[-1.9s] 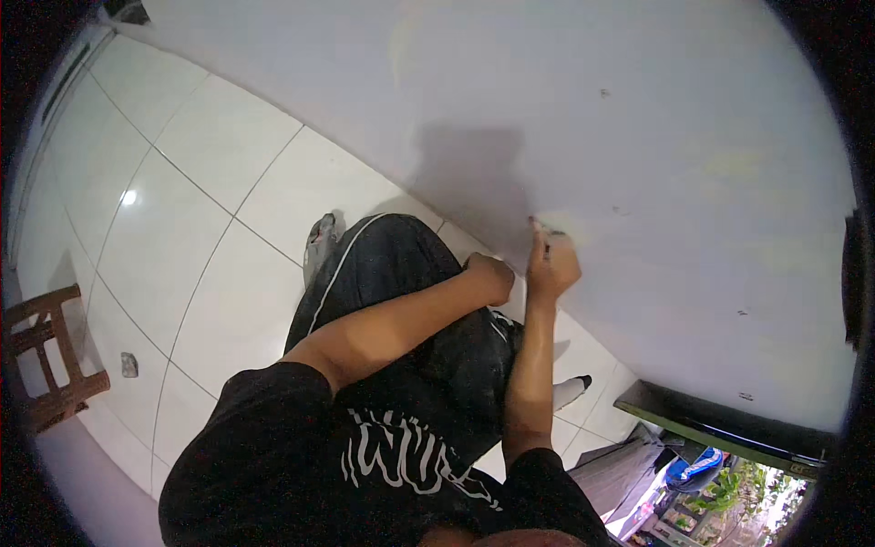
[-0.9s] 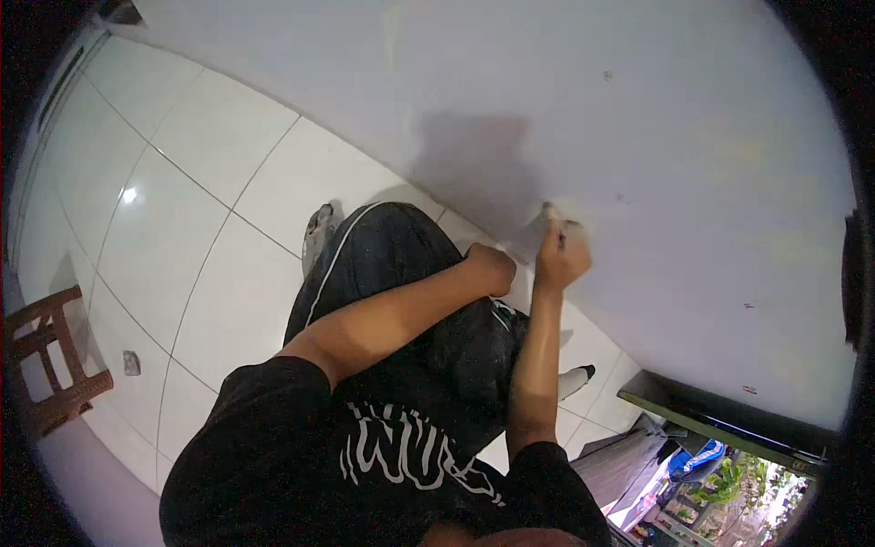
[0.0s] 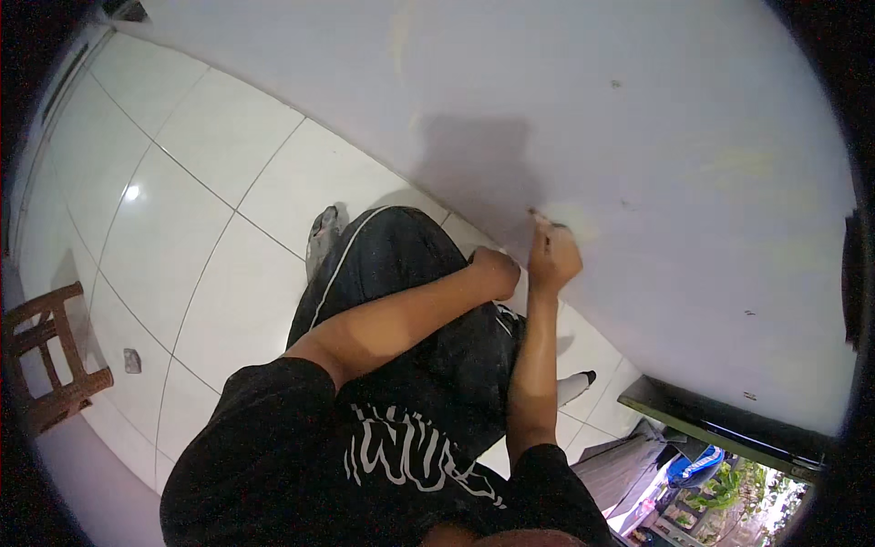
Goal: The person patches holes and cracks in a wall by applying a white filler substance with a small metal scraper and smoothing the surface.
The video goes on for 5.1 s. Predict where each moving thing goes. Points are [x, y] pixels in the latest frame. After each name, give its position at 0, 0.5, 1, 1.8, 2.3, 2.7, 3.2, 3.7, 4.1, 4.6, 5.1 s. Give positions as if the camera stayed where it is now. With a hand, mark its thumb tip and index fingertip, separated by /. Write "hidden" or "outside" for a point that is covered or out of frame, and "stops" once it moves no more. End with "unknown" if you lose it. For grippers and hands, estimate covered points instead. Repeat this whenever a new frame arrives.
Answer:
small flat grey scraper or sanding piece: [544, 223] [543, 223] [554, 225] [568, 216] [552, 219] [534, 230] [531, 250] [525, 249] [524, 251] [519, 244] [550, 210]
left hand: [499, 289]/[495, 277] [501, 293]/[495, 280] [497, 292]/[497, 280] [499, 291]/[495, 278] [497, 288]/[495, 279] [502, 292]/[495, 278] [500, 277]/[483, 259] [518, 260]/[510, 263] [510, 260]/[503, 264] [514, 255]/[507, 262] [550, 217]/[526, 204]
right hand: [539, 215]/[541, 217] [542, 216]/[547, 231] [544, 219]/[547, 227] [560, 214]/[561, 225] [553, 214]/[555, 219] [529, 230]/[533, 232] [529, 258]/[526, 255] [527, 259]/[530, 251] [539, 263]/[558, 247] [532, 258]/[546, 242] [549, 263]/[551, 258]

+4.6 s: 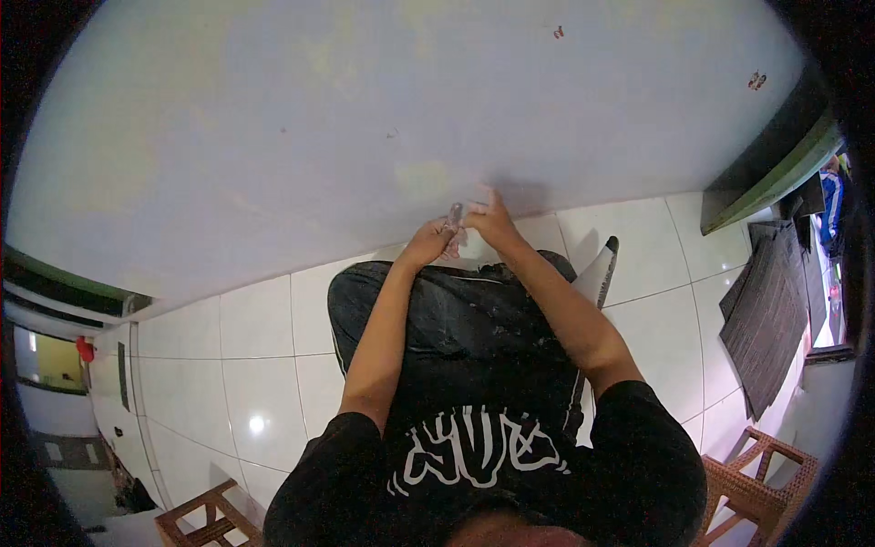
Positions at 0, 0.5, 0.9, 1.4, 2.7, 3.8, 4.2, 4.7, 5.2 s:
small flat grey scraper or sanding piece: [454, 216] [411, 183] [405, 159] [409, 176] [405, 169] [403, 168] [411, 176] [418, 168] [418, 162]
left hand: [458, 226]/[463, 235] [410, 188]/[398, 197] [406, 165]/[386, 185] [412, 174]/[389, 203] [407, 169]/[390, 199] [410, 172]/[390, 201] [412, 176]/[394, 205] [416, 170]/[396, 200] [417, 167]/[397, 200]
right hand: [469, 215]/[474, 194] [483, 204]/[486, 200] [476, 214]/[483, 212] [475, 217]/[481, 216] [475, 230]/[485, 228] [477, 239]/[485, 234] stops

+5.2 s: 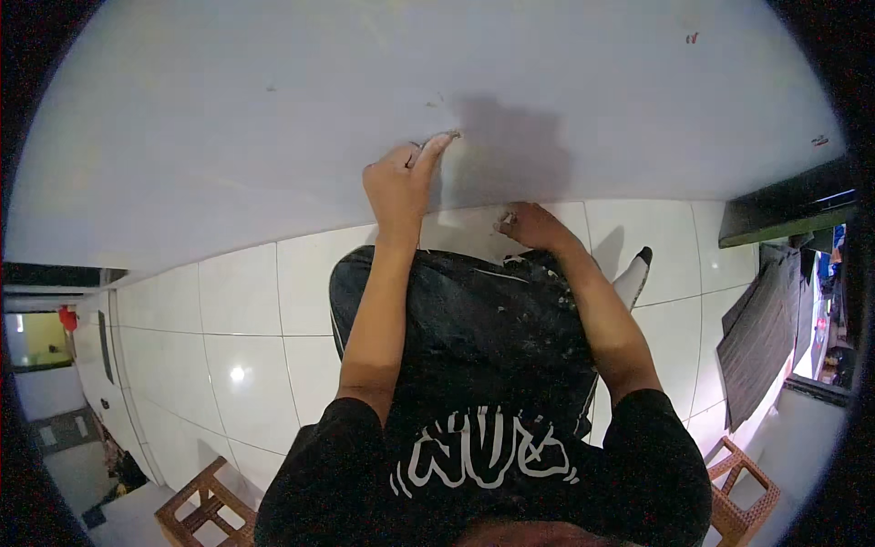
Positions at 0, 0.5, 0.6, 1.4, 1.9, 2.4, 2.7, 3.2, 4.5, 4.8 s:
small flat grey scraper or sanding piece: [443, 135] [446, 147] [448, 140] [440, 137] [451, 151] [455, 137] [452, 136] [452, 146] [458, 145] [451, 138]
left hand: [442, 143]/[411, 180] [447, 150]/[421, 180] [445, 144]/[420, 176] [442, 141]/[421, 175] [450, 153]/[424, 183] [452, 144]/[427, 174] stops

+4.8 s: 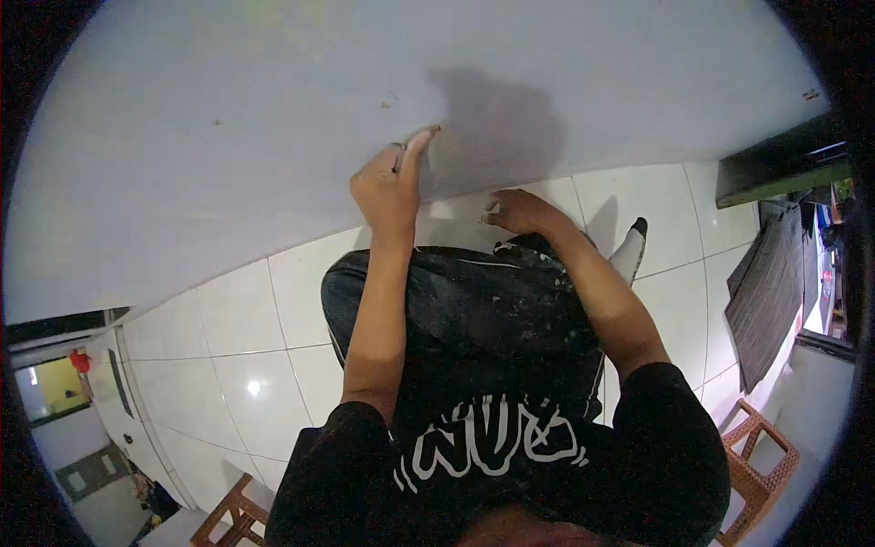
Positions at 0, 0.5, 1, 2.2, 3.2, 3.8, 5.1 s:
left hand: [428, 137]/[407, 171] [437, 138]/[417, 172] [433, 139]/[414, 172] [437, 134]/[413, 168] [433, 139]/[409, 173] [422, 136]/[399, 172] [420, 143]/[393, 183]

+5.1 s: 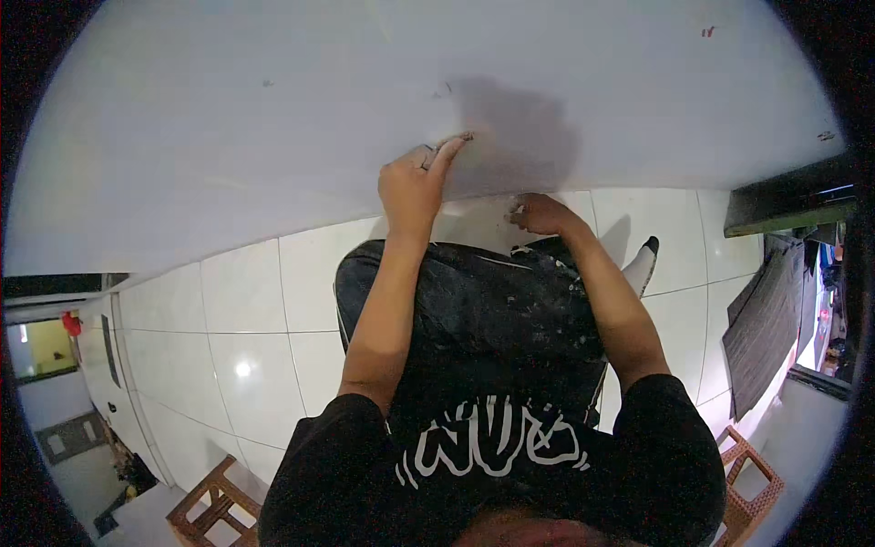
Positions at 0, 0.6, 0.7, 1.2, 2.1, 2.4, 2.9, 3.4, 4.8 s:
small flat grey scraper or sanding piece: [461, 137] [465, 121] [466, 137] [469, 136] [477, 119] [473, 120] [469, 125] [485, 135] [483, 132]
left hand: [455, 139]/[424, 175] [461, 131]/[429, 167] [463, 140]/[432, 173] [464, 142]/[436, 173] [465, 129]/[441, 164] [465, 125]/[441, 165] [467, 132]/[442, 170] [476, 135]/[449, 173] [478, 134]/[449, 169]

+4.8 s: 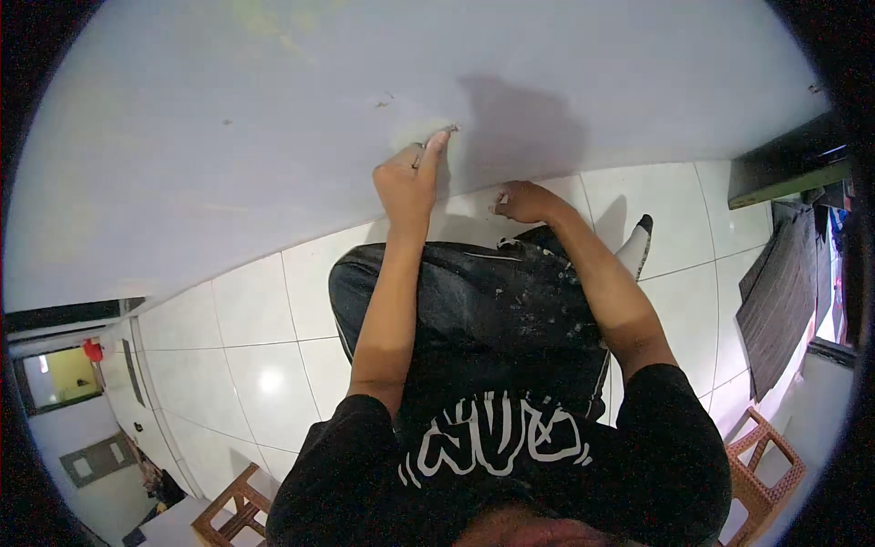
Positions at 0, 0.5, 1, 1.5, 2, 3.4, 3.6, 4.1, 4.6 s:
small flat grey scraper or sanding piece: [447, 130] [441, 116] [450, 120] [453, 127] [437, 114] [448, 125] stops

